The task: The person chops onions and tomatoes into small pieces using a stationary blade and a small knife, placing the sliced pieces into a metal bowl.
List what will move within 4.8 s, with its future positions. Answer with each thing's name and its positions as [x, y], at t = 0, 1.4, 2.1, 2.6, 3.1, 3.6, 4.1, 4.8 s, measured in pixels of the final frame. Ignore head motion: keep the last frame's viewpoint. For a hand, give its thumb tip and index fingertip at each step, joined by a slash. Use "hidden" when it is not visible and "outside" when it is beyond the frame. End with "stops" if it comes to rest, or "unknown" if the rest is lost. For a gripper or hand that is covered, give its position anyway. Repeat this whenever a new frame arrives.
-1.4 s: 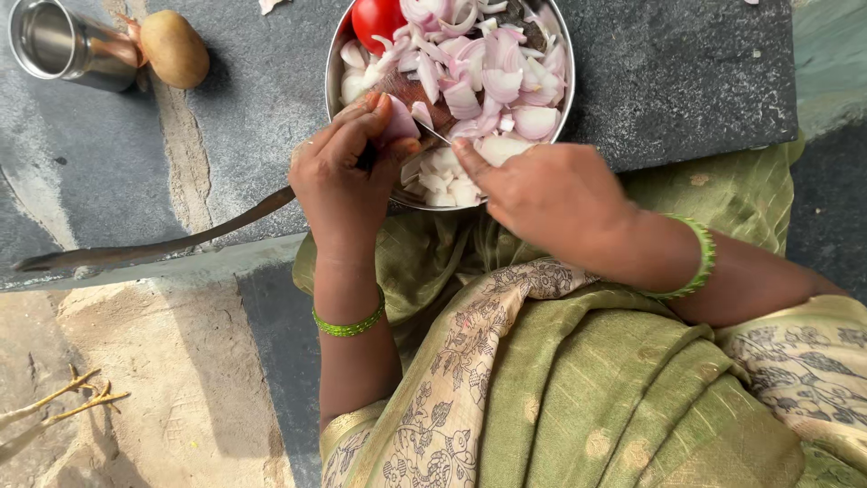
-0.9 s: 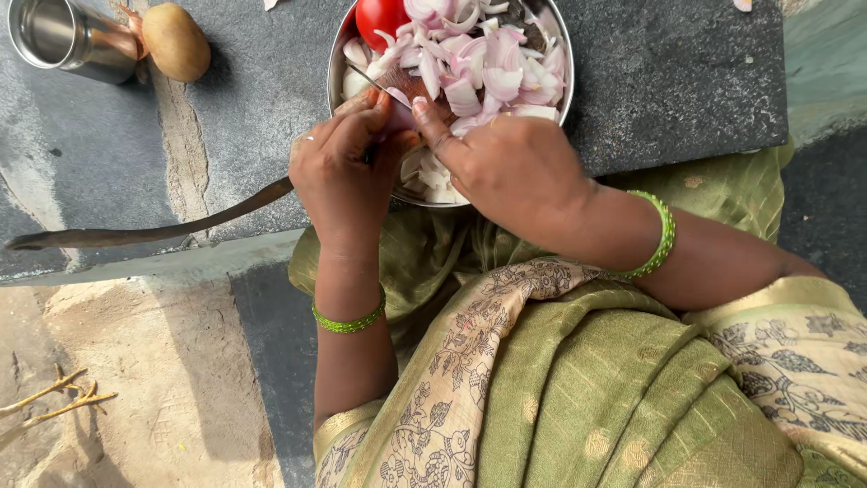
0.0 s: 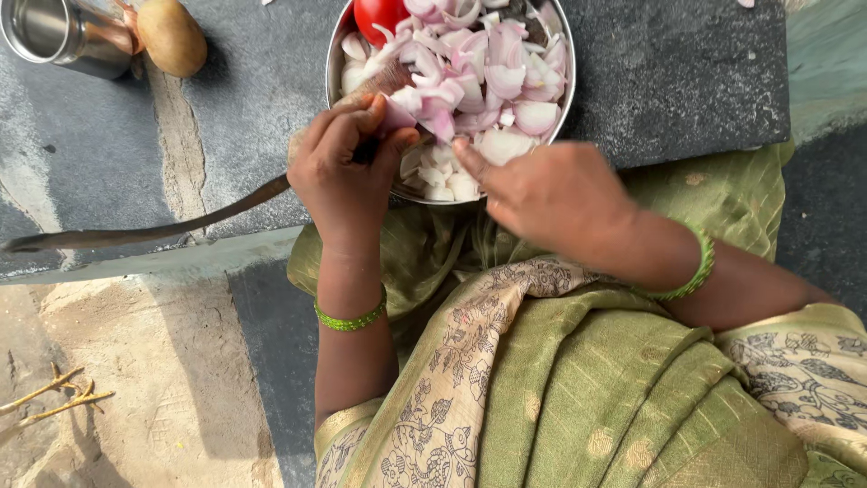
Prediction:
small red-handled knife: [444, 141] [472, 95] [449, 123] [427, 106] [435, 117] [432, 122] [502, 121] [467, 99]
peeled red onion wedge: [397, 115] [336, 109] hidden hidden hidden hidden hidden hidden
left hand: [415, 125]/[375, 106] [422, 137]/[402, 84] [404, 98]/[401, 108] [417, 110]/[406, 121] [411, 117]/[394, 122] [403, 115]/[392, 123] [380, 60]/[387, 41] [410, 102]/[378, 65]
right hand: [489, 192]/[458, 137] [507, 133]/[481, 88] [493, 171]/[463, 127] [478, 164]/[444, 108] [481, 172]/[446, 114] [479, 174]/[445, 122] [537, 156]/[503, 124] [500, 131]/[475, 101]

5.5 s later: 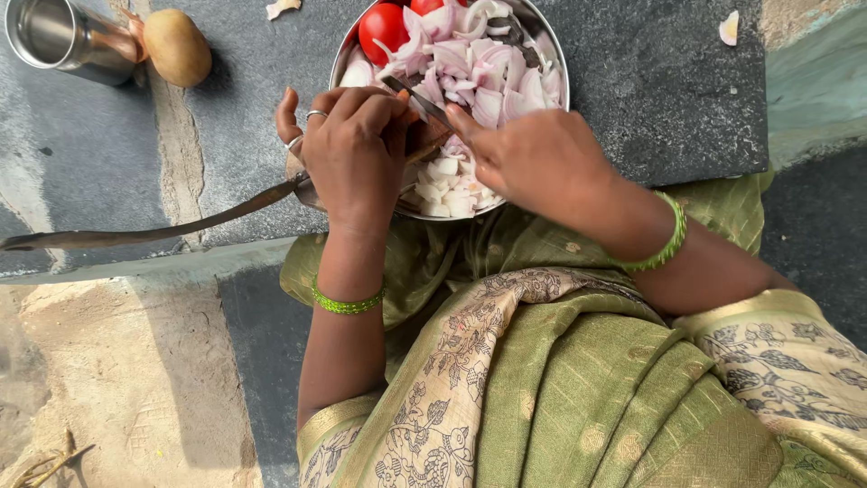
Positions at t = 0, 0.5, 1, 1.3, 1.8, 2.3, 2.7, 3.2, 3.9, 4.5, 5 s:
small red-handled knife: [436, 113] [437, 119] [466, 113] [460, 123] [470, 127] [447, 120] [426, 112] [505, 99] [467, 131] [426, 117] [449, 130]
peeled red onion wedge: hidden hidden [360, 127] [363, 133] [390, 138] [390, 138] [390, 138] [390, 138] [390, 120] [413, 124] [413, 120]
left hand: [406, 107]/[400, 111] [400, 108]/[389, 118] [378, 131]/[351, 94] [373, 134]/[363, 107] [371, 107]/[375, 89] [383, 106]/[377, 102] [380, 103]/[374, 105] [356, 110]/[365, 91] [370, 134]/[382, 118] [397, 127]/[410, 107] [397, 122]/[409, 100]
right hand: [481, 160]/[453, 116] [482, 174]/[452, 118] [497, 144]/[470, 115] [492, 156]/[472, 135] [501, 161]/[482, 132] [492, 159]/[477, 142] [474, 167]/[443, 121] [532, 127]/[515, 86] [500, 160]/[486, 139] [459, 164]/[436, 121] [487, 160]/[458, 129]

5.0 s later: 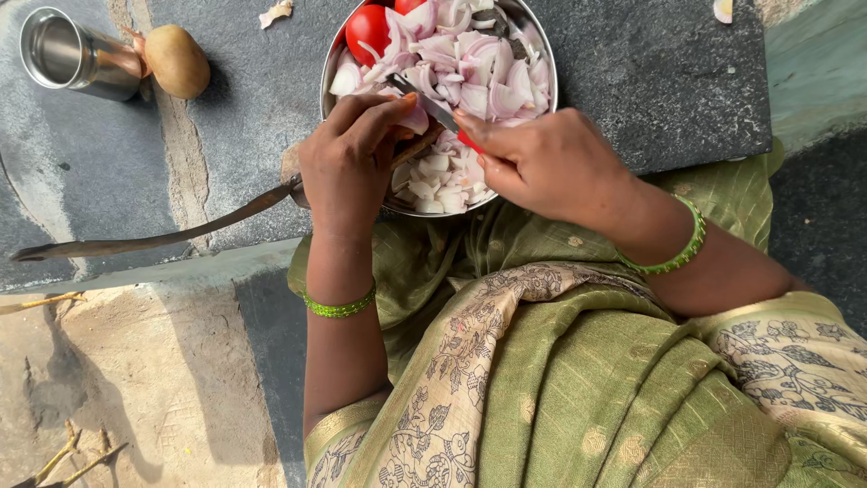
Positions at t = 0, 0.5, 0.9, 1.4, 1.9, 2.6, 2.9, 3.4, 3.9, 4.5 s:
small red-handled knife: [451, 125] [454, 114] [438, 124] [462, 122] [417, 118] [434, 122] [428, 136] [435, 122] [404, 127] [470, 136]
peeled red onion wedge: [413, 118] [416, 117] [414, 118] [406, 114] [404, 116] [402, 120] [398, 117] [399, 119] [394, 124] [401, 126]
left hand: [398, 120]/[409, 97] [397, 124]/[403, 106] [399, 122]/[401, 108] [388, 119]/[393, 111] [391, 119]/[389, 112] [396, 124]/[386, 123] [389, 120]/[384, 121] [388, 120]/[382, 123] [390, 110]/[379, 122] [390, 133]/[391, 110]
right hand: [491, 153]/[460, 124] [488, 146]/[458, 114] [473, 161]/[447, 121] [494, 157]/[463, 120] [452, 158]/[443, 140] [476, 156]/[445, 123] [463, 170]/[432, 132] [473, 162]/[441, 123] [446, 163]/[416, 116] [509, 170]/[480, 132]

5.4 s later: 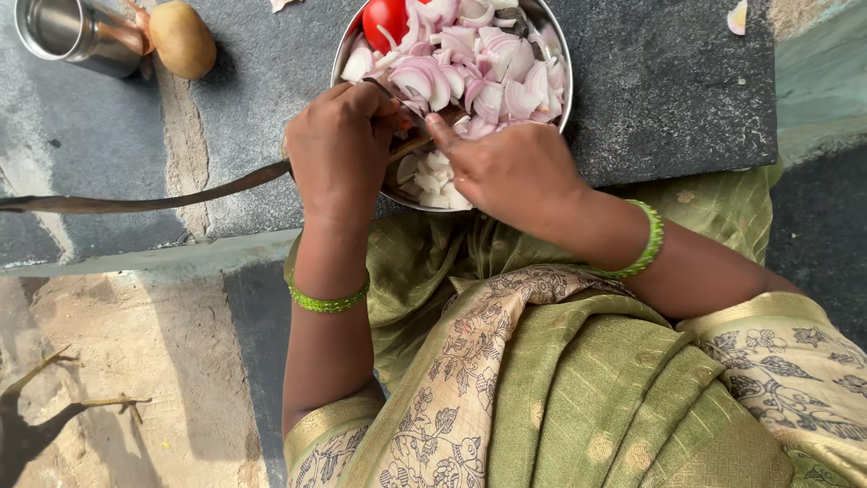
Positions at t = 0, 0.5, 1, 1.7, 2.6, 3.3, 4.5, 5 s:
small red-handled knife: [417, 119] [404, 118] [396, 120] [397, 123] [506, 80] [535, 49] [360, 129] [370, 60]
wooden cutter with curved iron blade: [284, 167] [284, 167] [284, 167] [284, 167] [284, 167] [284, 167] [176, 107] [166, 145]
peeled red onion wedge: [405, 117] [398, 117] [391, 120] [386, 115] hidden hidden hidden hidden
left hand: [395, 112]/[388, 113] [383, 115]/[375, 114] [382, 123]/[374, 117] [380, 130]/[373, 122] [393, 111]/[386, 84] [300, 222]/[284, 229] [152, 140]/[80, 121] [131, 195]/[73, 176]
right hand: [454, 168]/[427, 122] [452, 173]/[422, 119] [452, 166]/[416, 116] [451, 184]/[417, 126] [522, 123]/[526, 69] [542, 91]/[540, 60] [361, 124]/[363, 116] [398, 59]/[370, 42]

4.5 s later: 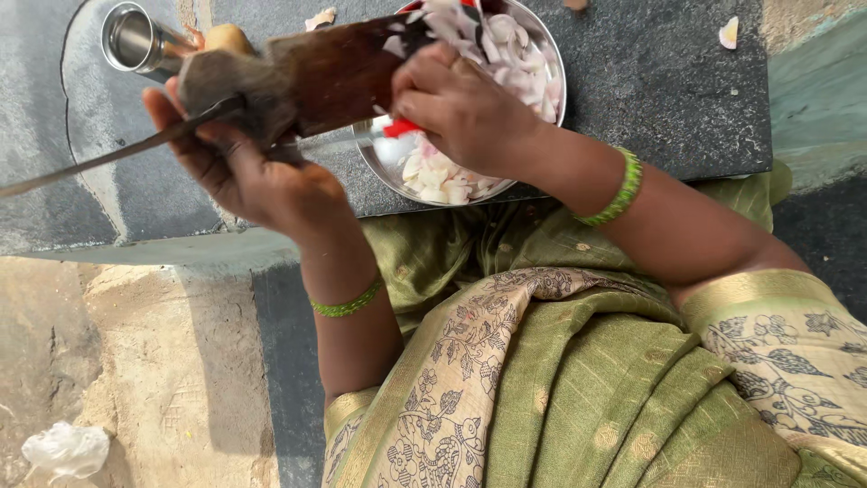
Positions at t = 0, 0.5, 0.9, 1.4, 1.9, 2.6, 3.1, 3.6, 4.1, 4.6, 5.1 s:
small red-handled knife: [397, 127] [412, 67] [427, 122] [414, 164] [452, 194] [515, 101] [547, 71] [514, 118] [563, 119] [584, 91] [586, 73]
wooden cutter with curved iron blade: [244, 95] [228, 130] [218, 153] [212, 155] [265, 141] [224, 182] [227, 172] [266, 137] [289, 137] stops
steel bowl of sliced onions and tomatoes: [459, 98] [459, 98] [459, 98] [459, 98] [459, 98] [459, 98] [457, 105] [452, 106] [484, 121] [494, 114] [491, 115]
small red onion chunk: hidden hidden hidden hidden hidden hidden hidden hidden hidden [429, 157] [499, 98]
left hand: [218, 123]/[161, 101] [191, 172]/[145, 151] [180, 196]/[134, 175] [184, 186]/[132, 171] [225, 170]/[200, 147] [195, 212]/[215, 173] [186, 214]/[206, 174] [269, 169]/[252, 167] [406, 152]/[366, 83] [435, 155]/[430, 133] [502, 118]/[508, 57]
right hand: [398, 123]/[400, 116] [436, 67]/[414, 51] [439, 92]/[420, 86] [422, 126]/[405, 113] [447, 149]/[433, 143] [535, 107]/[517, 80] [530, 122]/[552, 110] [507, 169]/[557, 130] [558, 190]/[587, 129] [579, 117]/[616, 106] [572, 95]/[606, 84]

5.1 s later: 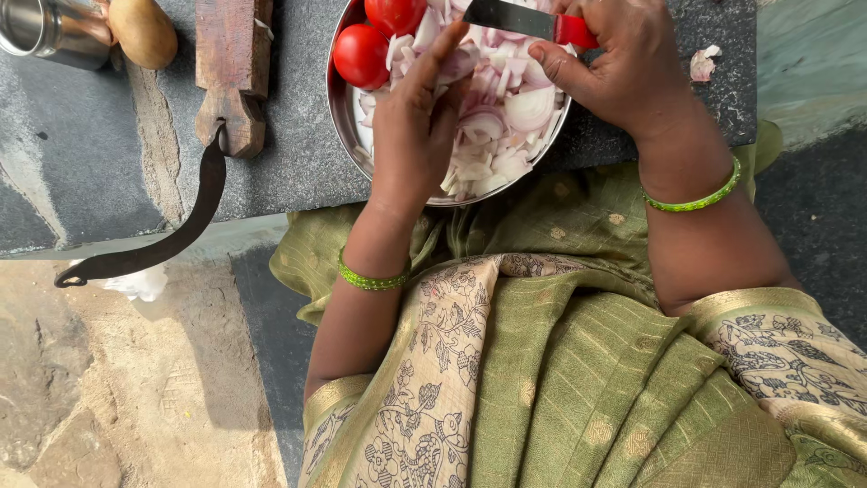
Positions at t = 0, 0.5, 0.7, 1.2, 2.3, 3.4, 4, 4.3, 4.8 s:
small red-handled knife: [553, 27] [575, 14] [591, 10] [516, 10] [496, 54] [437, 91] [492, 47] [523, 57] [565, 71]
steel bowl of sliced onions and tomatoes: [451, 84] [444, 97] [444, 97] [444, 97] [444, 97] [444, 97] [444, 97] [481, 73] [443, 111]
small red onion chunk: [455, 66] [485, 59] [494, 72] [462, 64] [475, 92] [442, 89] hidden hidden hidden
left hand: [463, 88]/[459, 17] [477, 80]/[465, 42] [496, 97]/[477, 53] [441, 70]/[446, 53] [453, 95]/[458, 60] [438, 116]/[435, 99] [410, 125]/[407, 116] [391, 124]/[400, 114] [358, 119]/[360, 122]
right hand: [539, 54]/[575, 38] [514, 64]/[571, 67] [512, 67]/[570, 49] [546, 43]/[530, 35] [482, 140]/[500, 97] [460, 131]/[480, 116] [469, 101]/[513, 26] [572, 76]/[590, 1] [543, 78]/[572, 65]

